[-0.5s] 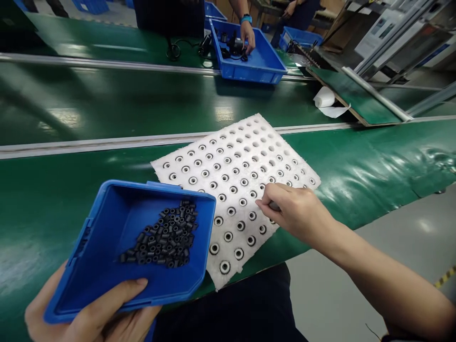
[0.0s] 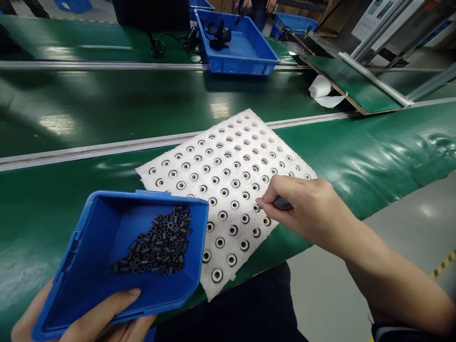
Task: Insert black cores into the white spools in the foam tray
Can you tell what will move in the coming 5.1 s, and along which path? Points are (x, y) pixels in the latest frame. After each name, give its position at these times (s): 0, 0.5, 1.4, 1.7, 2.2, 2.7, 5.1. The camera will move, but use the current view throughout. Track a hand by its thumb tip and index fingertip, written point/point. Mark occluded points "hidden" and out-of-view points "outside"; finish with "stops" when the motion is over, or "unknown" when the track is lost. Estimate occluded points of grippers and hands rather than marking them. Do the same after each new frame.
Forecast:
small blue bin of black cores: hidden (189, 252) (201, 258) (207, 258) (212, 259) (209, 262) hidden
metal insertion tool: (282, 203) (278, 261) (272, 262) (270, 265) (267, 270) (271, 254) hidden
right hand: (267, 197)/(275, 207) (281, 263)/(306, 275) (262, 261)/(286, 269) (260, 264)/(282, 270) (268, 260)/(284, 266) (281, 235)/(283, 246) (264, 231)/(267, 247)

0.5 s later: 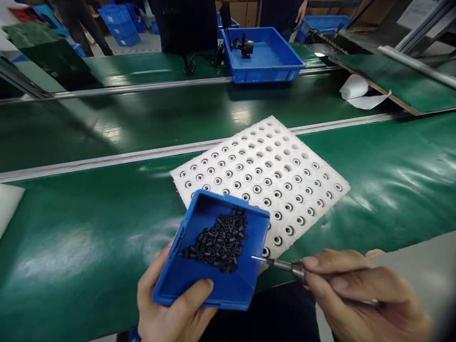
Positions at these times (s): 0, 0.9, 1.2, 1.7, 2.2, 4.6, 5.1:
small blue bin of black cores: (212, 250) (223, 257) (228, 259) (234, 260) (231, 262) hidden hidden
metal insertion tool: (303, 273) (296, 272) (294, 275) (290, 280) (295, 264) hidden hidden
left hand: (198, 277)/(197, 273) (197, 280)/(190, 259) (201, 286)/(212, 281) (210, 288)/(232, 293) (211, 285)/(227, 300) unknown
right hand: (306, 275)/(336, 293) (285, 269)/(312, 282) (283, 272)/(307, 282) (291, 270)/(310, 280) (307, 246)/(309, 258) (287, 239)/(291, 256) (280, 238)/(272, 256)

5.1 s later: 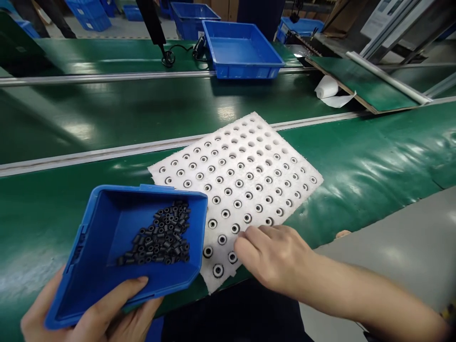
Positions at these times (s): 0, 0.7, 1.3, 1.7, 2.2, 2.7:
small blue bin of black cores: hidden (143, 253) (172, 249) (189, 247) (206, 257) (210, 258)
metal insertion tool: hidden hidden (288, 229) (282, 244) (268, 259) (266, 258)
right hand: (259, 226)/(252, 243) (258, 221)/(263, 238) (287, 219)/(301, 227) (288, 230)/(297, 241) (264, 257)/(282, 277) (259, 255)/(273, 272)

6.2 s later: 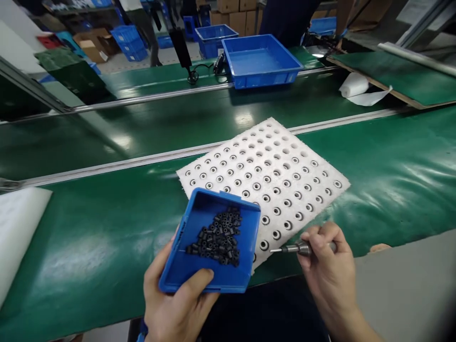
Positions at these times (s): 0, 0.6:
small blue bin of black cores: (212, 241) (224, 250)
metal insertion tool: (304, 248) (291, 275)
left hand: (203, 270)/(205, 276) (202, 278)/(211, 286)
right hand: (311, 233)/(321, 246) (285, 269)/(307, 289)

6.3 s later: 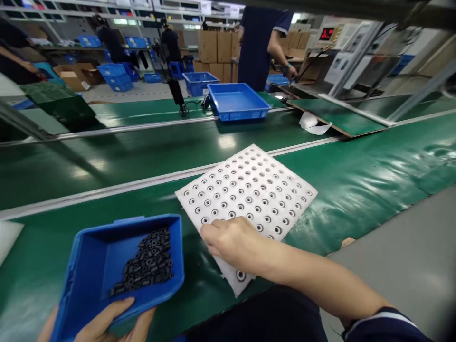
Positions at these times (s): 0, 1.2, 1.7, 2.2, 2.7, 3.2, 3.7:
small blue bin of black cores: hidden hidden hidden (157, 259) (162, 254) (166, 253) (190, 255)
metal insertion tool: hidden (251, 225) (245, 237) (237, 237) (240, 240) (244, 242) (236, 254)
right hand: (216, 237)/(212, 242) (244, 217)/(258, 219) (233, 234)/(246, 239) (231, 241)/(229, 238) (259, 245)/(224, 238) (243, 245)/(228, 239) (237, 256)/(225, 253)

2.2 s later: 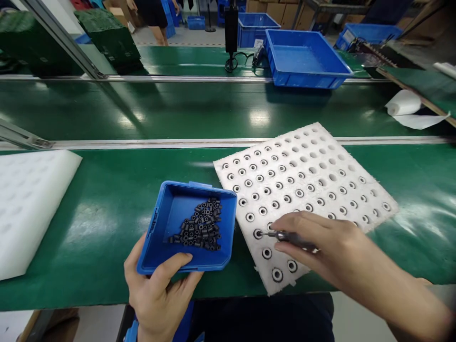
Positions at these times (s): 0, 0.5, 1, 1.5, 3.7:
small blue bin of black cores: (190, 227) (195, 224) (199, 224) (222, 233) hidden
metal insertion tool: (291, 238) (292, 242) (294, 245) (287, 258) hidden
left hand: (192, 249)/(188, 258) (197, 246)/(191, 255) (197, 246)/(194, 256) (204, 261)/(208, 266) unknown
right hand: (283, 242)/(277, 235) (305, 250)/(263, 228) (292, 248)/(272, 233) (286, 260)/(272, 252) (275, 268)/(267, 258)

